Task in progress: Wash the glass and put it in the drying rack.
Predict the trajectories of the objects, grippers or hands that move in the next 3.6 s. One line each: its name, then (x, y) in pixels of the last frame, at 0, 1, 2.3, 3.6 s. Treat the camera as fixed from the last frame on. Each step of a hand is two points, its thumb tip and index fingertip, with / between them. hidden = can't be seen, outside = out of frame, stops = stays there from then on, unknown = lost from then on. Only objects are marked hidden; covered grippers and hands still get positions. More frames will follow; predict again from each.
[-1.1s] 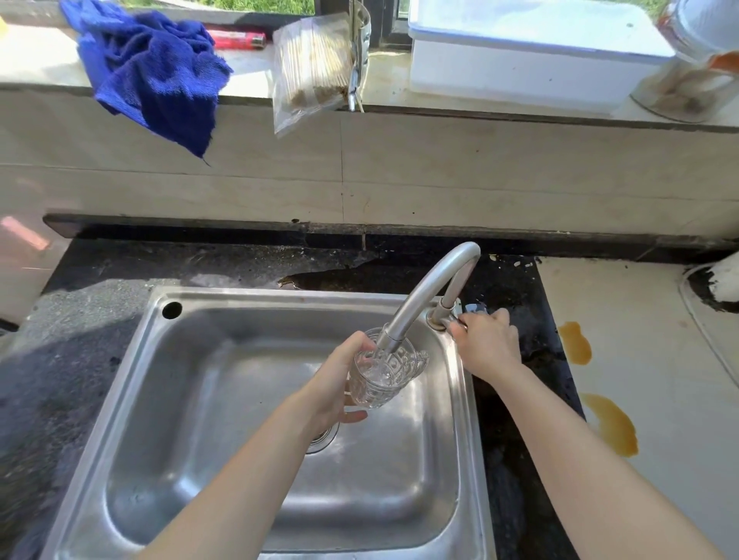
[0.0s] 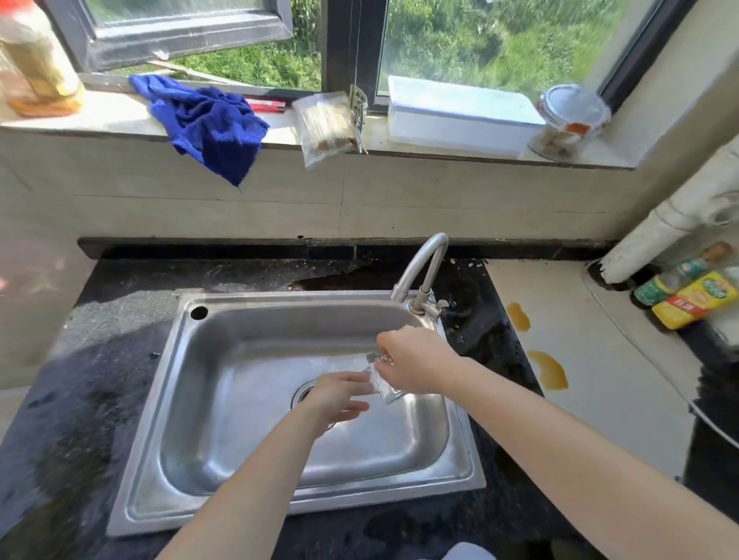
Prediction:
clear glass mug: (387, 379) (405, 395) hidden hidden
left hand: (375, 390)/(373, 380) (352, 407)/(358, 387) unknown
right hand: (375, 351)/(391, 355) (409, 374)/(419, 381) unknown

